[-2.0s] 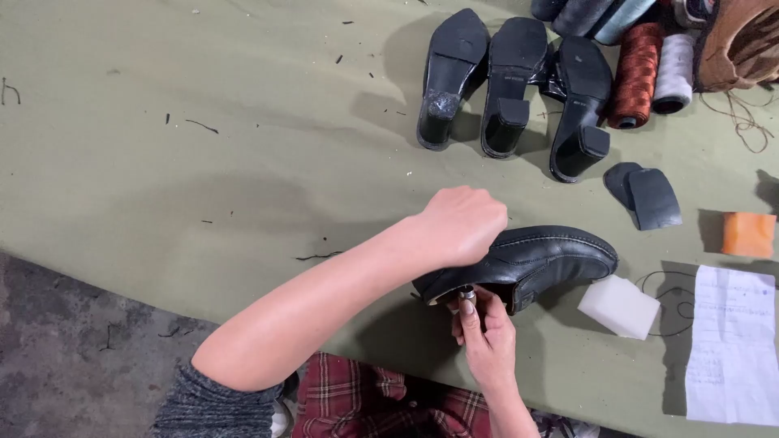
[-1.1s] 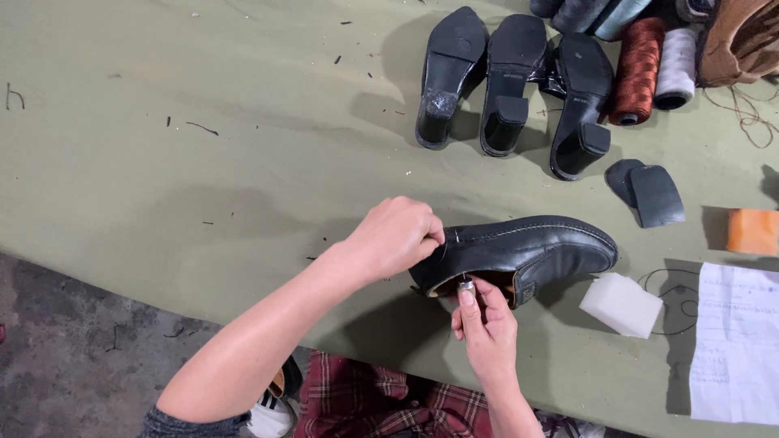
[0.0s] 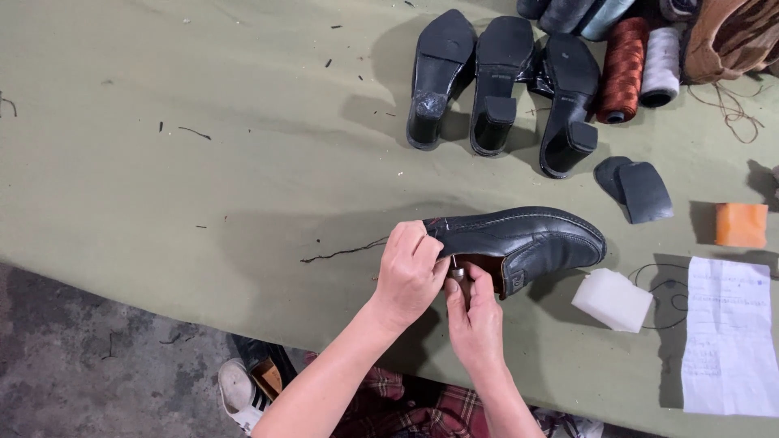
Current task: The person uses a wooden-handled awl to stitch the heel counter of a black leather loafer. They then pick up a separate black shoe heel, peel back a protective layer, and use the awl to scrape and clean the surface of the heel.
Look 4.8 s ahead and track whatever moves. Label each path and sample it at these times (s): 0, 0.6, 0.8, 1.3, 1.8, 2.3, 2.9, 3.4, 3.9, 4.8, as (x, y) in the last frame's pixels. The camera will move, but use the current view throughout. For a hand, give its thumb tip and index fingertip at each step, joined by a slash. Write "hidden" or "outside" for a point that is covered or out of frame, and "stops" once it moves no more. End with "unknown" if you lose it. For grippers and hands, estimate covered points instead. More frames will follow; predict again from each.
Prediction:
black leather loafer: (506, 247) (506, 251) (505, 251) (505, 252) (506, 251) (498, 236) stops
wooden-handled awl: (458, 276) (458, 281) (459, 279) (461, 280) (463, 268) (468, 273) (476, 254) (480, 250) (477, 249) (481, 244)
left hand: (422, 246)/(429, 258) (428, 239)/(432, 243) (427, 240)/(434, 241) (430, 235)/(433, 237) (429, 223)/(431, 222) (425, 217)/(428, 215) (429, 214)/(435, 206) (430, 209)/(427, 205) (427, 207)/(427, 206) (426, 209)/(426, 211)
right hand: (452, 285)/(461, 266) (462, 280)/(467, 300) (456, 287)/(461, 276) (458, 286)/(453, 284) (454, 281)/(471, 263) (465, 283)/(469, 270) (476, 271)/(492, 256) (484, 265)/(497, 256) (486, 265)/(484, 249) (489, 261)/(485, 242)

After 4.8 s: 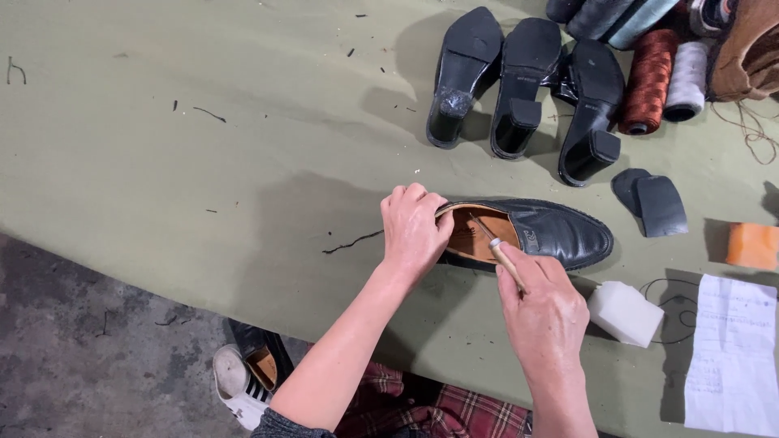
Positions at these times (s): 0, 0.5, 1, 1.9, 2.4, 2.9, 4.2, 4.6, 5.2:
wooden-handled awl: (499, 248) (501, 252) (554, 252) (516, 230) (513, 234) (511, 235) (513, 233) (532, 249) (529, 303)
black stitching thread: (353, 242) (353, 242) (353, 242) (329, 251) (418, 196) (409, 195) (342, 188) (319, 206) (319, 206)
left hand: (443, 209)/(442, 211) (445, 209)/(442, 210) (449, 214)/(448, 207) (414, 201)/(417, 199) (396, 196)/(399, 194) (385, 197)/(389, 195) (306, 192)/(304, 170) (441, 220)/(443, 193) (433, 206)/(437, 222)
right hand: (506, 267)/(503, 246) (509, 268)/(513, 251) (528, 270)/(535, 267) (508, 239)/(517, 230) (506, 242)/(515, 237) (506, 243)/(514, 241) (509, 242)/(517, 244) (513, 248)/(524, 249) (506, 308)/(531, 289)

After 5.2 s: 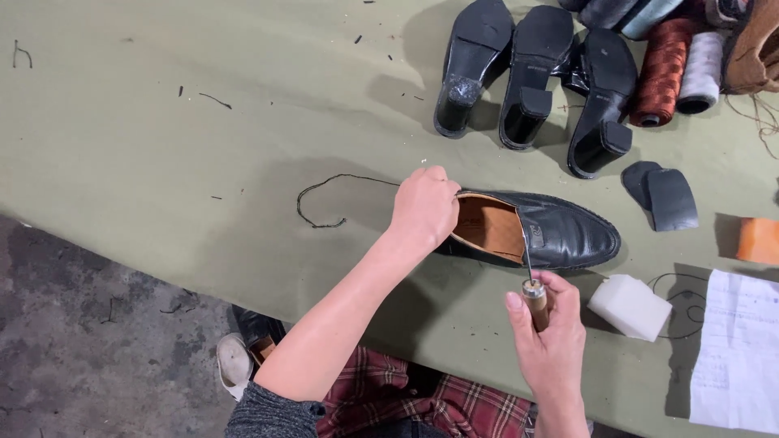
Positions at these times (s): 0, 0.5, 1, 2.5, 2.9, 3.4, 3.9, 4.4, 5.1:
black leather loafer: (519, 230) (524, 257) (520, 269) (516, 231) stops
wooden-handled awl: (534, 293) (497, 324) (487, 328) (487, 237) (489, 246) (515, 274) (506, 275) (511, 270) (508, 268)
left hand: (439, 196)/(442, 212) (452, 236)/(462, 234) (447, 258)/(457, 261) (443, 200)/(451, 198) (445, 203)/(450, 196) (437, 200)/(441, 187) (436, 197)/(443, 184) (418, 187)/(429, 184) (411, 177)/(422, 179)
right hand: (510, 297)/(536, 279) (493, 334)/(496, 310) (481, 339)/(488, 316) (491, 268)/(490, 237) (496, 275)/(493, 246) (518, 285)/(510, 260) (508, 285)/(502, 263) (510, 279)/(507, 260) (507, 277)/(503, 258)

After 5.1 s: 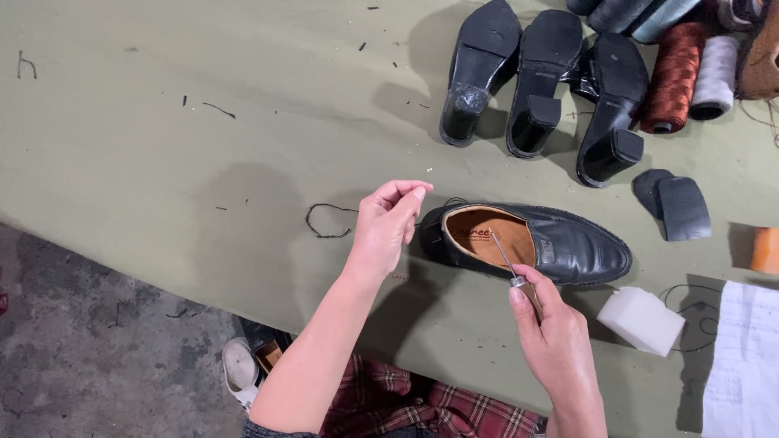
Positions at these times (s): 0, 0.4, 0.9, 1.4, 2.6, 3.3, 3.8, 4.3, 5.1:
wooden-handled awl: (519, 282) (513, 282) (508, 277) (513, 266) (486, 249) (483, 247) (478, 242) (474, 237) hidden
left hand: (419, 190)/(431, 192) (421, 188)/(428, 189) (430, 187)/(438, 188) (458, 212)/(471, 199) (451, 214)/(464, 204) (452, 214)/(465, 204) (455, 215)/(463, 207) (460, 209)/(462, 203) (468, 202)/(468, 207)
right hand: (518, 292)/(513, 272) (512, 293)/(509, 272) (509, 290)/(505, 268) (510, 278)/(517, 256) (486, 261)/(488, 242) (483, 261)/(487, 241) (487, 270)/(483, 240) (475, 252)/(484, 233) (476, 247)/(478, 226)

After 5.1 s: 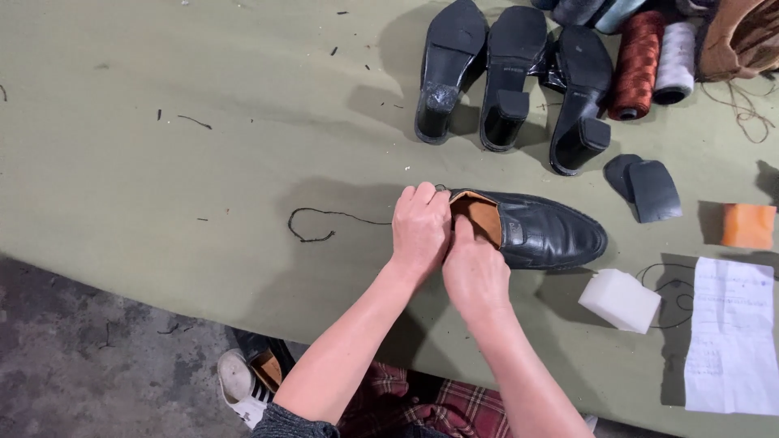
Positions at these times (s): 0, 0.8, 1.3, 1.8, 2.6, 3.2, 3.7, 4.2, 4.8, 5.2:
black leather loafer: (503, 230) (509, 259) (506, 265) (509, 264) (503, 250) (499, 246) (499, 241) (498, 243) (504, 251) (505, 251)
left hand: (444, 198)/(444, 203) (449, 251)/(455, 244) (419, 256)/(435, 243) (428, 250)/(442, 249) (420, 243)/(432, 246) (427, 236)/(434, 242) (426, 233)/(431, 241) (430, 236)/(433, 244) (431, 247)/(430, 243) (445, 260)/(436, 221)
right hand: (456, 242)/(458, 220) (458, 284)/(465, 261) (453, 298)/(467, 280) (458, 296)/(465, 277) (449, 291)/(456, 268) (458, 281)/(459, 261) (460, 273)/(456, 257) (453, 277)/(453, 257) (457, 288)/(465, 266) (459, 286)/(465, 266)

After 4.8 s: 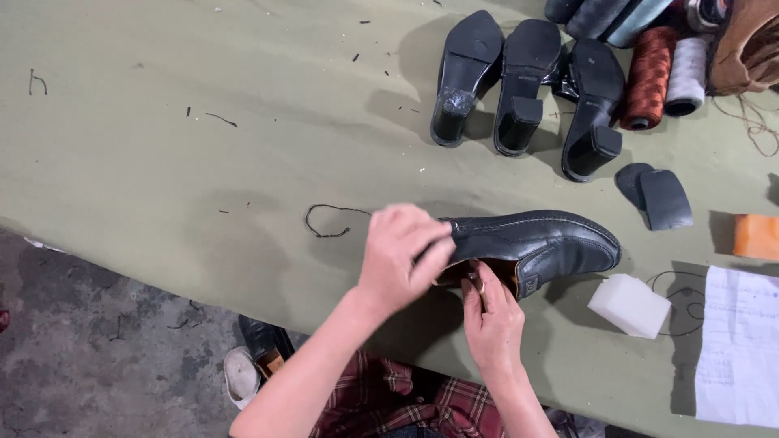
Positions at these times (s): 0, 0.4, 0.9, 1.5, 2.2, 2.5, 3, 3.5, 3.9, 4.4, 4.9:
black stitching thread: (330, 206) (330, 206) (330, 206) (330, 206) (327, 206) (327, 206) (321, 206) (316, 207) (329, 217) (331, 231) (342, 228)
left hand: (449, 239)/(448, 235) (461, 254)/(453, 217) (443, 232)/(449, 227) (436, 218)/(441, 204) (446, 219)/(455, 223) (441, 209)/(448, 215) (432, 205)/(462, 202) (425, 212)/(436, 213) (418, 236)/(427, 242) (418, 247)/(408, 262) (462, 196)/(462, 211)

